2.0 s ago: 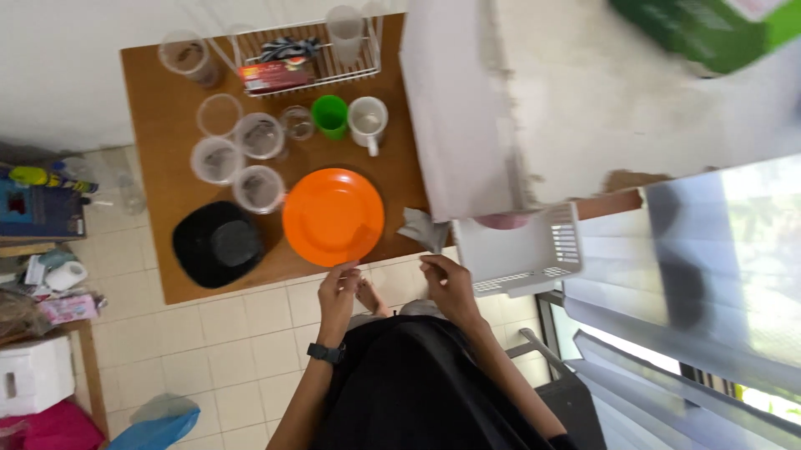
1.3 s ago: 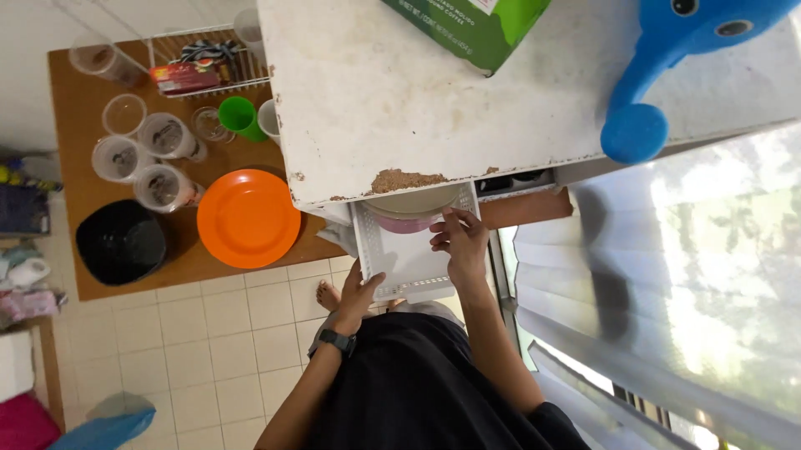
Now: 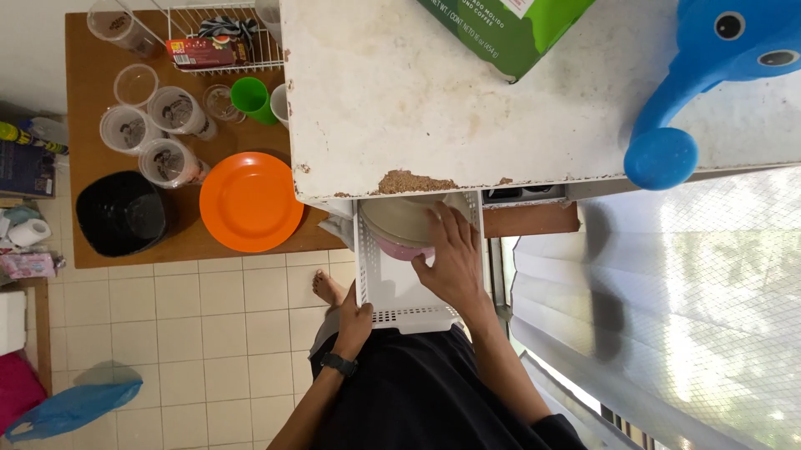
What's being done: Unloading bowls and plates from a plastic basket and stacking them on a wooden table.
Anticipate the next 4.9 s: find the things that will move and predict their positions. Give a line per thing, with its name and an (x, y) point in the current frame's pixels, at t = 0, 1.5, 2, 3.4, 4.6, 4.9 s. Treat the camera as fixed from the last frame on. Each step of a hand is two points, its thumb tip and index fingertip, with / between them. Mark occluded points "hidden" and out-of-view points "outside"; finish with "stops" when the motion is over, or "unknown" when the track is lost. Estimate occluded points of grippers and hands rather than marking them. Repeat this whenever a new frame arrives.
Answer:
beige plate with brown rim: (417, 215) (420, 223) (426, 245) (245, 270) (243, 210) (242, 202)
left hand: (369, 308)/(358, 271) (368, 308)/(358, 270) (367, 291)/(357, 257) (240, 277)/(263, 261) (213, 245)/(210, 236) (211, 240)/(210, 229)
right hand: (423, 253)/(426, 213) (450, 243)/(429, 225) (450, 263)/(442, 259) (285, 281)/(261, 254) (268, 211)/(276, 189) (271, 207)/(281, 186)

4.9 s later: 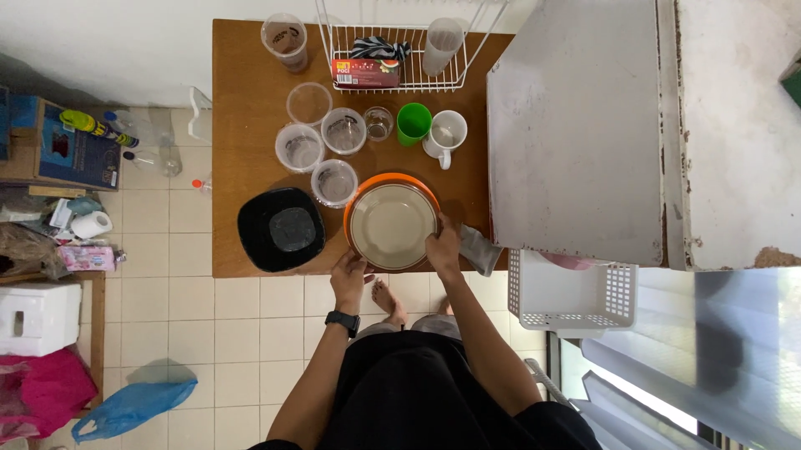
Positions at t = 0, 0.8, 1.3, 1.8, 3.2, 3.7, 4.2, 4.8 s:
beige plate with brown rim: (646, 268) (646, 268) (646, 268) (646, 268) (648, 268) (639, 267) (650, 270) (705, 300)
left hand: (364, 261)/(357, 249) (417, 296)/(425, 302) unknown
right hand: (435, 235)/(439, 213) (442, 260)/(436, 244) (537, 311)/(531, 298) (632, 294)/(632, 281) (607, 287)/(601, 251) (604, 281)/(597, 257) (631, 270)/(610, 255) (678, 301)/(660, 288)

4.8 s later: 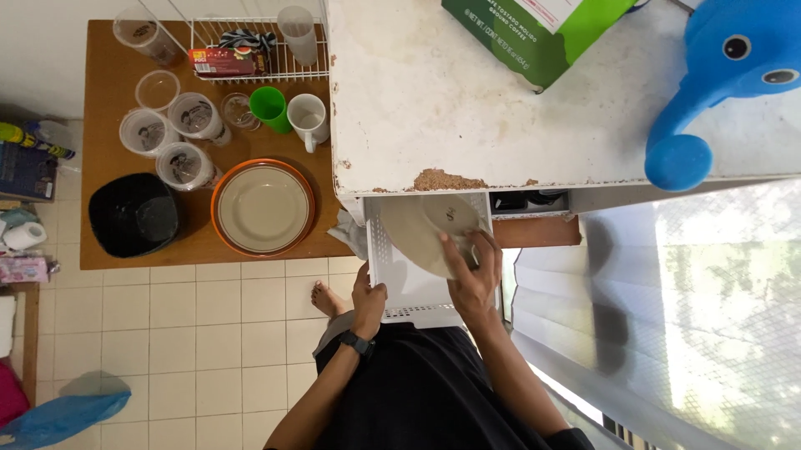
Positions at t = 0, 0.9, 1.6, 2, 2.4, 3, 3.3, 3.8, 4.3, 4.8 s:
white plastic basket: (429, 256) (434, 238) (429, 256) (429, 256) (429, 256) (429, 256) (429, 256) (429, 256) (429, 256) (432, 247)
beige plate with brown rim: (433, 233) (375, 295) (266, 241) (263, 231) (261, 220) (262, 211) stops
left hand: (381, 294)/(371, 258) (352, 270)/(352, 249) (240, 273)/(239, 262) (229, 264)/(228, 258) (220, 248)/(221, 246) (223, 241)/(220, 244) (225, 238)/(221, 243) (226, 238)/(228, 240) (395, 264)/(373, 243) (384, 286)/(378, 250)
right hand: (463, 249)/(438, 236) (411, 317)/(421, 299) (293, 245)/(297, 220) (292, 232)/(304, 214) (292, 222)/(307, 199) (295, 215)/(307, 191) (296, 211)/(304, 187) (277, 240)/(280, 218) (404, 265)/(405, 254) (450, 242)/(458, 227)

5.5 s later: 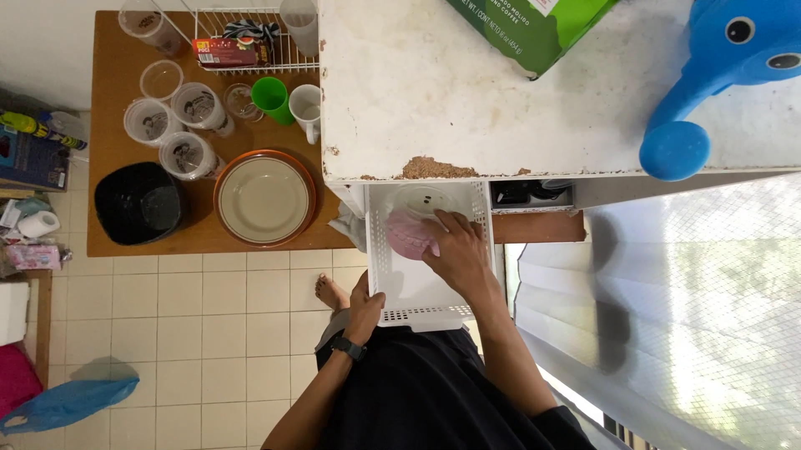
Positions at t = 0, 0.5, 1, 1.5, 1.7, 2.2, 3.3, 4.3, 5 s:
clear glass plate with two dark dots: (421, 215) (421, 215) (421, 213) (421, 211) (421, 211) (432, 221) (244, 256) (249, 210) (249, 199)
left hand: (378, 302)/(372, 265) (378, 303)/(371, 265) (379, 302)/(372, 264) (378, 302)/(372, 266) (380, 301)/(372, 264) (380, 293)/(372, 261) (338, 264)/(339, 251) (233, 247)/(224, 233) (230, 234)/(224, 220)
right hand: (429, 248)/(424, 224) (442, 246)/(415, 215) (434, 235)/(419, 206) (439, 209)/(420, 196) (441, 211)/(421, 198) (458, 242)/(436, 233) (314, 269)/(300, 251) (273, 216)/(287, 205) (282, 207)/(294, 192)

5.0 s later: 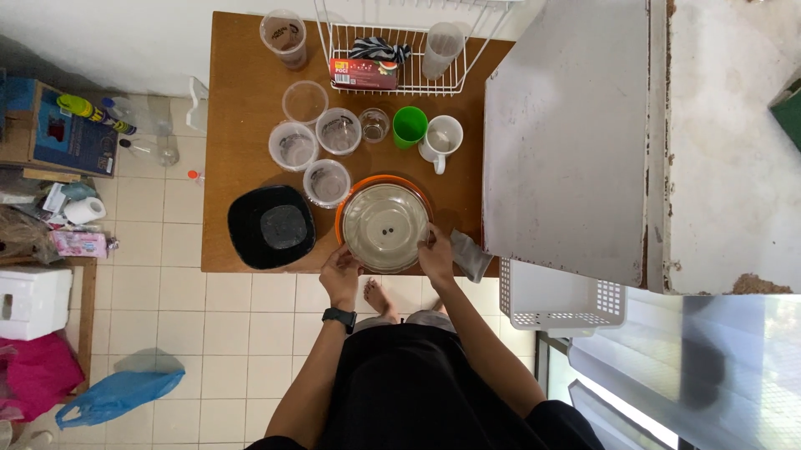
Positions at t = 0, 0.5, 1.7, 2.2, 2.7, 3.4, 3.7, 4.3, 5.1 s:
clear fluted glass plate: hidden hidden hidden (610, 264) (596, 274) (591, 273) (603, 278) (652, 312) (526, 328)
left hand: (356, 260)/(349, 244) (352, 257)/(345, 244) (540, 305)/(508, 283) (522, 320)/(510, 285) (518, 342)/(509, 303) (510, 339)/(503, 302) (509, 340)/(501, 303) (529, 319)/(514, 285) (456, 298)/(450, 292)
right hand: (422, 240)/(427, 224) (424, 242)/(426, 228) (600, 311)/(594, 301) (621, 299)/(633, 282) (578, 305)/(602, 269) (607, 300)/(609, 278) (632, 305)/(626, 288) (700, 354)/(691, 332) (582, 353)/(588, 330)

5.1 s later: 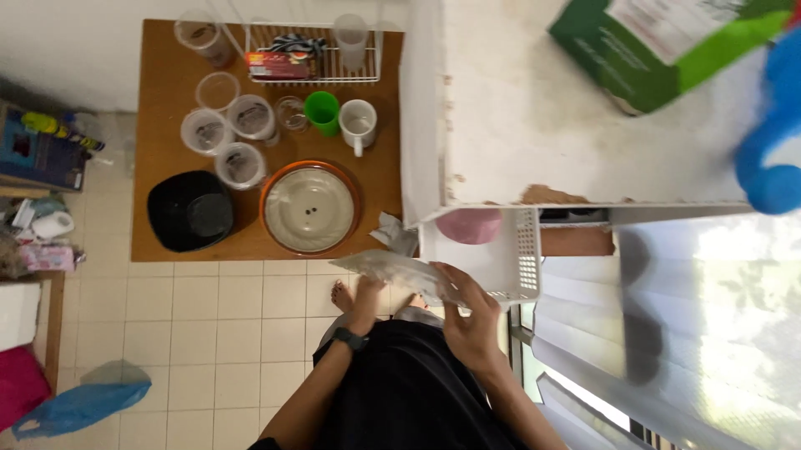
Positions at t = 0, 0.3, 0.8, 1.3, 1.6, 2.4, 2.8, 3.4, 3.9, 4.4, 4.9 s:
clear fluted glass plate: (394, 273) (326, 254) (303, 222) (308, 212) stops
pink bowl: (468, 225) (468, 225) (468, 225) (468, 225) (468, 225) (468, 225) (468, 225) (468, 225) (470, 237) (480, 236) (493, 241)
left hand: (386, 276)/(380, 271) (264, 268)/(293, 257) (268, 243)/(272, 239) (273, 233)/(269, 240) (268, 230)/(263, 239) (284, 242)/(283, 245) (425, 281)/(408, 268) (434, 292)/(428, 262) (430, 307)/(423, 272) (429, 304)/(424, 272) (433, 290)/(424, 264)
right hand: (445, 292)/(442, 265) (354, 253)/(353, 241) (330, 229)/(338, 209) (340, 213)/(344, 192) (339, 210)/(343, 192) (327, 247)/(326, 234) (443, 272)/(444, 259) (473, 248)/(514, 225) (453, 256)/(498, 219) (458, 253)/(505, 224) (470, 259)/(528, 233)

